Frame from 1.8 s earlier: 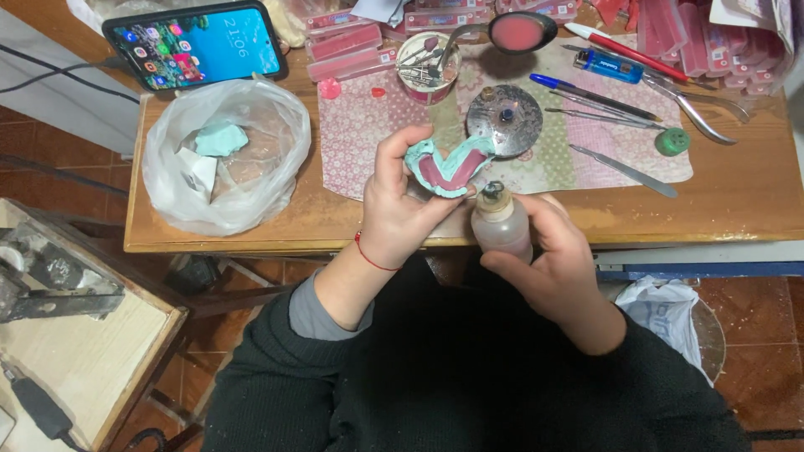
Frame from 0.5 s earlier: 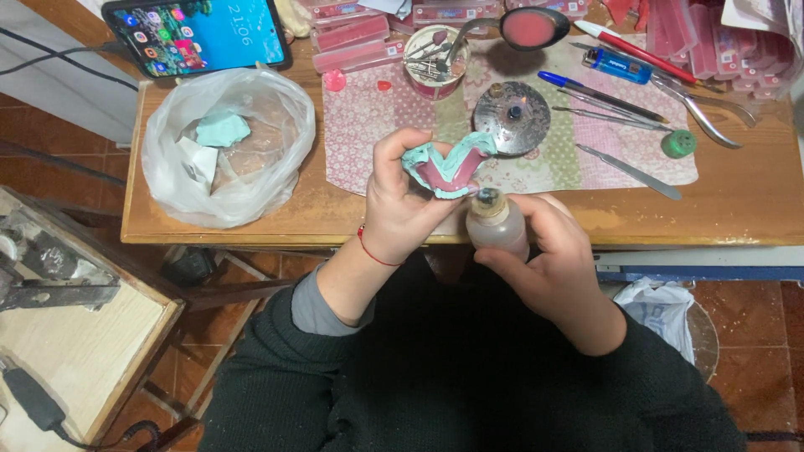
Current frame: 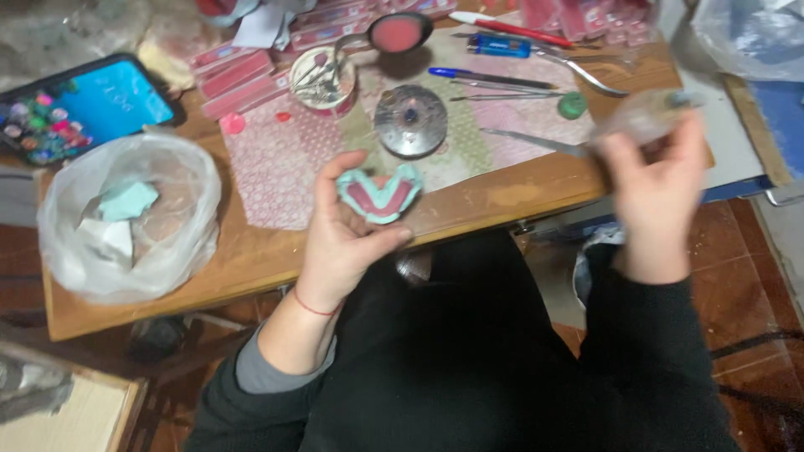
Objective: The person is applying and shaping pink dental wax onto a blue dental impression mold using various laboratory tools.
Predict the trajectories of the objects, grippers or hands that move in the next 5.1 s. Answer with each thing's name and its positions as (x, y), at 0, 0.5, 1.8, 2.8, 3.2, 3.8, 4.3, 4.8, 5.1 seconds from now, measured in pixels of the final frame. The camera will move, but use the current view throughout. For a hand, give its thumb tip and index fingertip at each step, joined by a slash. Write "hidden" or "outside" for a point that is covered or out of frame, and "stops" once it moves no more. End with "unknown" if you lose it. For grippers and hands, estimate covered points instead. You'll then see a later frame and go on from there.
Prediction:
blue dental mold with pink wax: (379, 198) (420, 210) (422, 214) (368, 185) (356, 178) stops
plastic alcohol torch bottle: (638, 123) (671, 124) stops
wooden tool drawer: hidden hidden hidden (520, 221) (534, 228) (538, 268) stops
gray metal rod tool: hidden hidden hidden hidden hidden (520, 279) (520, 279) (522, 247) (526, 246)
left hand: (402, 232)/(355, 155) (409, 218)/(404, 175) (389, 215)/(407, 187) (348, 176)/(346, 159) (337, 222)/(325, 185) (454, 414)/(465, 397) (455, 390)/(462, 380) stops
right hand: (609, 143)/(642, 122) (534, 211)/(558, 204) (414, 236)/(448, 247) (560, 227)/(568, 220) (538, 273)/(536, 253) (589, 350)/(586, 341) (592, 299)/(598, 294) (542, 294)/(547, 296) (535, 311)/(546, 309)

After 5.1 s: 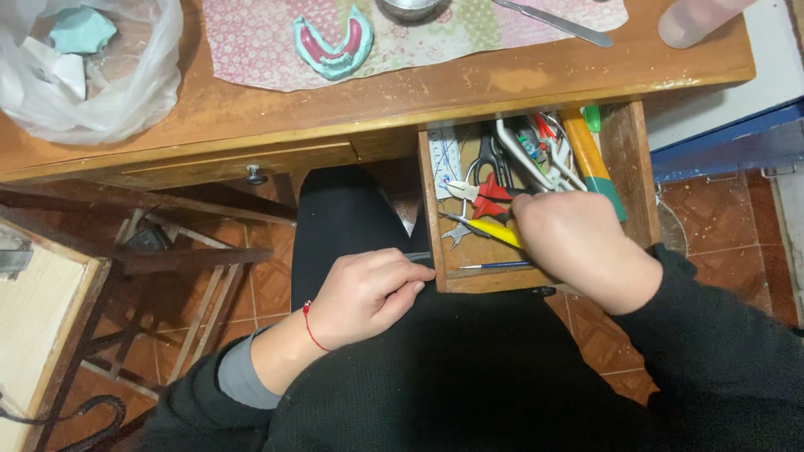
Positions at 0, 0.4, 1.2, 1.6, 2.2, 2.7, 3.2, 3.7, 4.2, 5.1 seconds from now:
red and black wire cutters: (490, 197) (491, 193) (666, 175) (654, 179) (523, 193) (492, 199) (484, 187) stops
left hand: (417, 284)/(426, 276) (425, 251)/(435, 242) (468, 182)/(471, 178) (456, 179)/(452, 172) (443, 154)/(450, 150) (435, 168)/(428, 162) (436, 171)/(430, 168) (447, 166)/(439, 183) (447, 176)/(453, 174) (444, 172)/(442, 180)
right hand: (519, 226)/(531, 227) (508, 219)/(524, 224) (661, 213)/(639, 198) (665, 212)/(639, 184) (540, 240)/(521, 215) (512, 224)/(493, 222) (500, 213)/(492, 216) (503, 226)/(497, 216) (505, 227)/(497, 221) (510, 227)/(497, 217)

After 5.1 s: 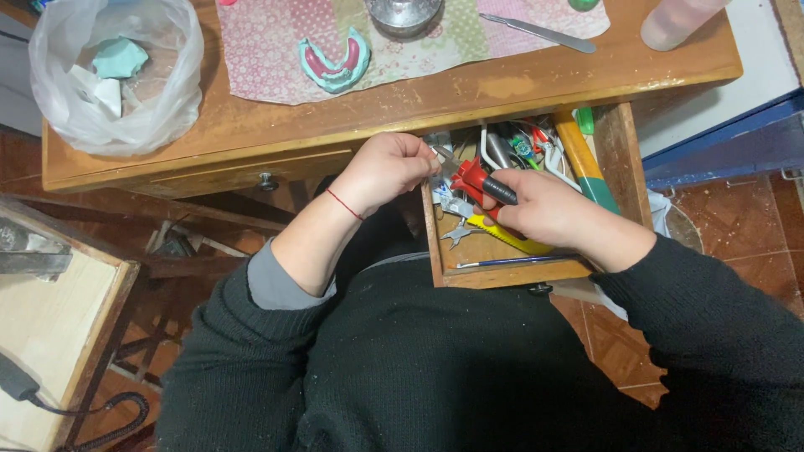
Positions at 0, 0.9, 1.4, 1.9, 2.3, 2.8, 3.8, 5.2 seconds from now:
wooden tool drawer: (534, 196) (534, 196) (534, 196) (534, 196) (515, 203) (500, 143) hidden (428, 81)
red and black wire cutters: (477, 185) (474, 186) (474, 184) (470, 197) (458, 211) hidden hidden hidden
steel pliers: hidden hidden hidden outside outside outside outside (345, 77)
thin metal wire piece: (438, 156) (439, 166) (434, 166) hidden hidden hidden hidden (339, 80)
left hand: (436, 167)/(435, 174) (439, 170)/(436, 176) (439, 173)/(435, 177) (425, 189)/(421, 194) (347, 198)/(358, 192) (270, 172)/(276, 160) (276, 84)/(266, 74) (314, 82)/(298, 78)
right hand: (499, 216)/(487, 208) (494, 217)/(475, 194) (473, 215)/(486, 211) (484, 232)/(483, 201) (506, 298)/(506, 219) (493, 133)/(537, 97) outside/(641, 12) (373, 124)/(346, 118)

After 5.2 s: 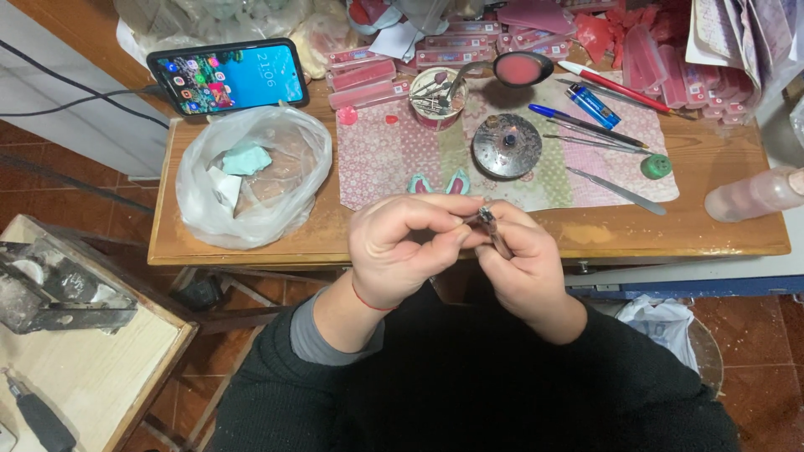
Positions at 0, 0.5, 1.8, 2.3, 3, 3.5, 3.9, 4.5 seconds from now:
steel pliers: (491, 229) (509, 247) (507, 248) (505, 246) (510, 242) (509, 248) (524, 209) (665, 138)
thin metal wire piece: (472, 218) (495, 255) (507, 238) (506, 235) (512, 229) (511, 234) (463, 211) (418, 190)
left hand: (466, 229)/(453, 224) (482, 265)/(470, 256) (491, 253)/(485, 242) (492, 248)/(486, 241) (495, 247)/(492, 237) (493, 252)/(491, 245) (431, 207)/(431, 204) (410, 189)/(406, 187)
right hand: (482, 248)/(462, 242) (500, 255)/(492, 268) (490, 238)/(486, 240) (491, 236)/(487, 234) (492, 234)/(489, 230) (487, 238)/(490, 234) (544, 225)/(534, 204) (651, 152)/(672, 157)

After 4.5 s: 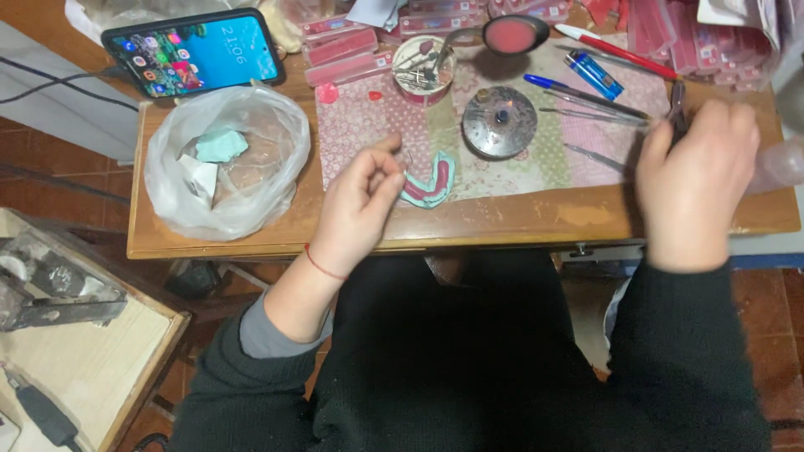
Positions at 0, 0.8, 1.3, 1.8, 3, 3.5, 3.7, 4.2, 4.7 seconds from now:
blue dental mold with pink wax: (428, 185) (428, 185) (428, 185) (432, 183) (440, 184) (436, 203) stops
plastic alcohol torch bottle: (779, 166) (779, 166) (744, 189) (522, 224) (489, 229) (772, 173) (751, 190) (699, 178) (699, 178)
steel pliers: (677, 113) (664, 130) stops
left hand: (400, 178)/(395, 176) (386, 171)/(380, 167) (362, 172)/(358, 153) (437, 211)/(404, 161) (438, 210)/(411, 157) (438, 228)/(411, 176) (424, 214)/(379, 158) (384, 249)/(368, 205) (394, 257)/(401, 245)
right hand: (662, 130)/(685, 135) (731, 224)/(774, 233) (740, 189)/(744, 178) (507, 255)/(534, 197) (479, 251)/(496, 208) (754, 184)/(784, 165) (771, 198)/(771, 181) (666, 230)/(686, 223) (442, 247)/(433, 229)

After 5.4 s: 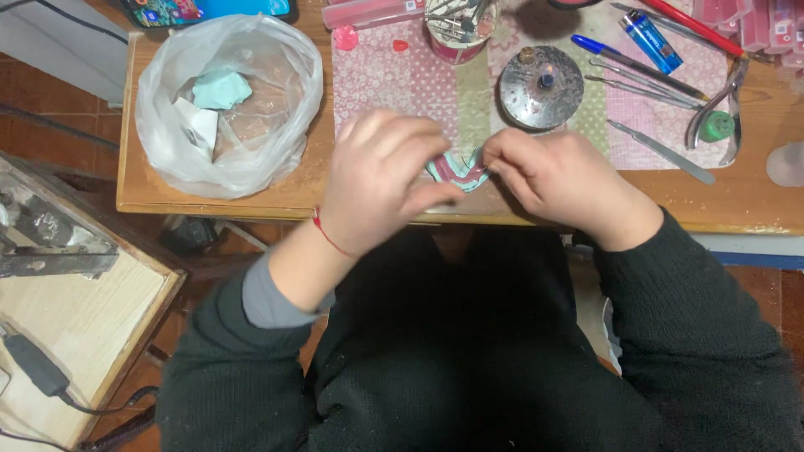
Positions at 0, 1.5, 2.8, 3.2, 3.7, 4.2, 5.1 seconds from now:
blue dental mold with pink wax: (459, 172) (470, 171) (475, 168) (474, 168) (472, 170) (463, 165) (463, 165)
pink cup of dental burs: (460, 25) (460, 25) (460, 25) (460, 25) (460, 25) (493, 16) (482, 31)
metal ladle of pink wax: outside outside outside outside outside outside (576, 8)
left hand: (467, 199)/(451, 158) (462, 203)/(460, 174) (461, 197)/(449, 192) (458, 200)/(448, 195) (464, 210)/(467, 171) (499, 63)/outside (490, 93)/outside
right hand: (488, 166)/(492, 161) (484, 176)/(478, 169) (480, 188)/(479, 180) (480, 187)/(479, 177) (491, 180)/(494, 147) (550, 158)/(562, 141) (719, 44)/(711, 25)

